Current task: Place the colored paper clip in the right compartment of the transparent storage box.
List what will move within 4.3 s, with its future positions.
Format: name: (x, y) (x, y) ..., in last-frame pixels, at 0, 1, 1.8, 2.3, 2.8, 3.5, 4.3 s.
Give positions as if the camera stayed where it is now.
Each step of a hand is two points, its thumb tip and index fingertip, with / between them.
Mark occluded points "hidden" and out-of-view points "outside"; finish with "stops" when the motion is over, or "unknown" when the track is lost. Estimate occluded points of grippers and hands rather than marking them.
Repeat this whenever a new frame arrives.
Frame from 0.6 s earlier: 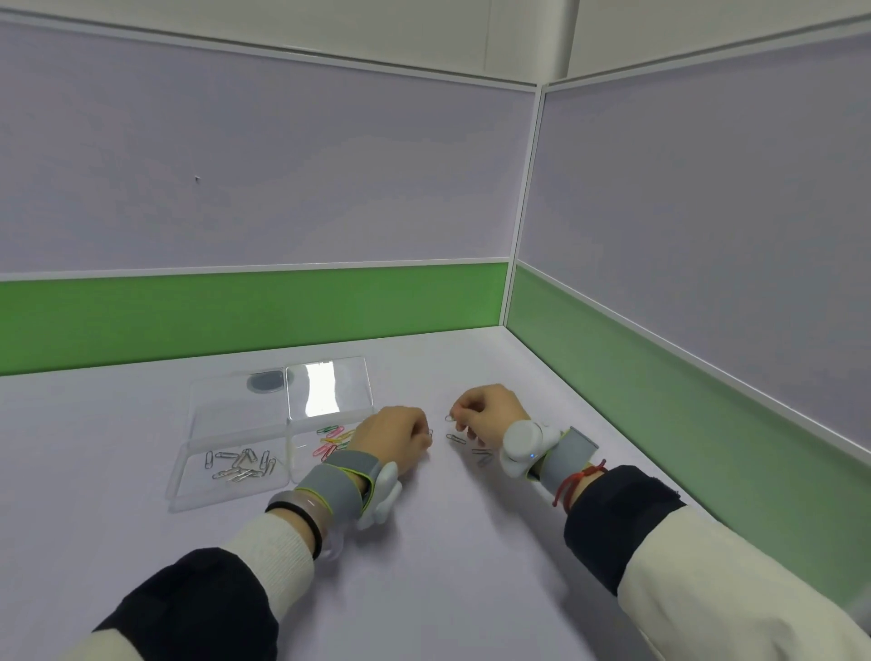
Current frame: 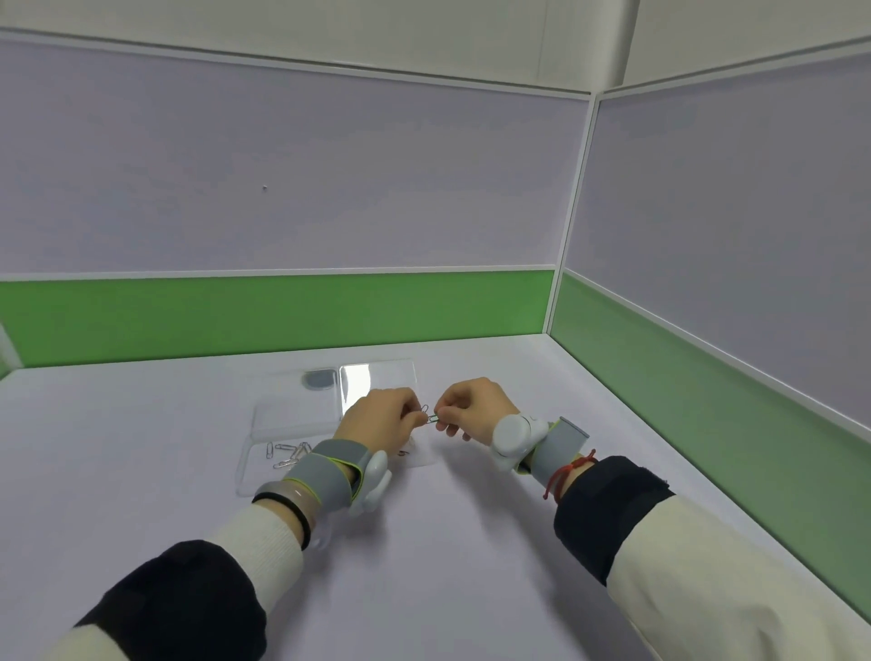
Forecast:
small bunch of silver paper clips: (530, 460) (530, 460) (523, 458) (548, 426) (560, 432) (543, 436) (433, 421)
silver paper clip: (504, 444) (504, 444) (504, 444) (504, 444) (539, 455) (531, 436) (422, 407)
left hand: (422, 408)/(415, 412) (466, 424)/(473, 418) (506, 430)/(492, 429) (518, 429)/(516, 433) (532, 442)/(534, 441) (520, 425)/(516, 423) (402, 401)/(411, 402)
right hand: (448, 413)/(437, 415) (531, 422)/(525, 415) (530, 460)/(531, 460) (555, 433)/(557, 436) (568, 438)/(565, 440) (550, 435)/(549, 441) (456, 415)/(438, 420)

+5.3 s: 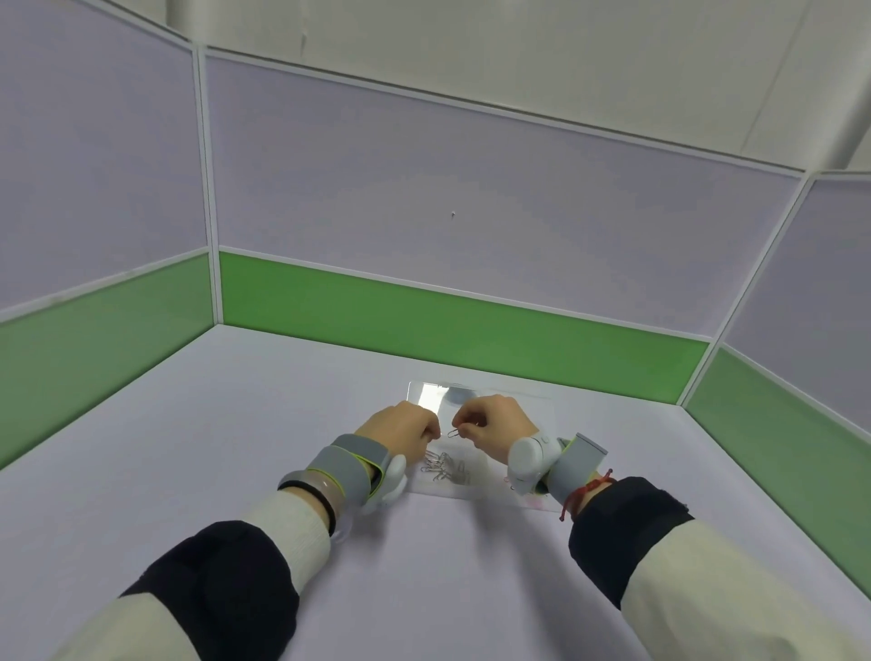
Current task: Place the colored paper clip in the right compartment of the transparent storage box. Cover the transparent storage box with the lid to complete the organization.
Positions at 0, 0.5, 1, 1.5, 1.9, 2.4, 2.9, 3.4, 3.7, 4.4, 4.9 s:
clear plastic box of silver paper clips: (442, 457) (442, 457) (427, 443) (439, 443) (454, 463) (469, 470) (479, 473) (495, 470) (511, 473) (511, 473) (494, 475)
clear plastic box of colored paper clips: (528, 491) (528, 491) (528, 491) (528, 491) (528, 491) (528, 491) (528, 491) (529, 463) (534, 485) (526, 485) (526, 481)
left hand: (421, 425)/(436, 430) (403, 420)/(405, 420) (401, 444)/(393, 438) (403, 441)/(393, 433) (401, 441)/(396, 447) (447, 455)/(450, 435) (441, 454)/(446, 433) (442, 453)/(445, 435) (447, 455)/(445, 433) (514, 478)/(505, 446) (479, 476)/(460, 424)
right hand: (466, 424)/(454, 425) (457, 405)/(446, 395) (433, 396)/(452, 360) (443, 379)/(458, 374) (447, 424)/(459, 444) (460, 465)/(448, 450) (470, 447)/(462, 435) (501, 386)/(515, 387) (513, 475)/(513, 466) (523, 481)/(520, 462) (528, 482)/(555, 455)

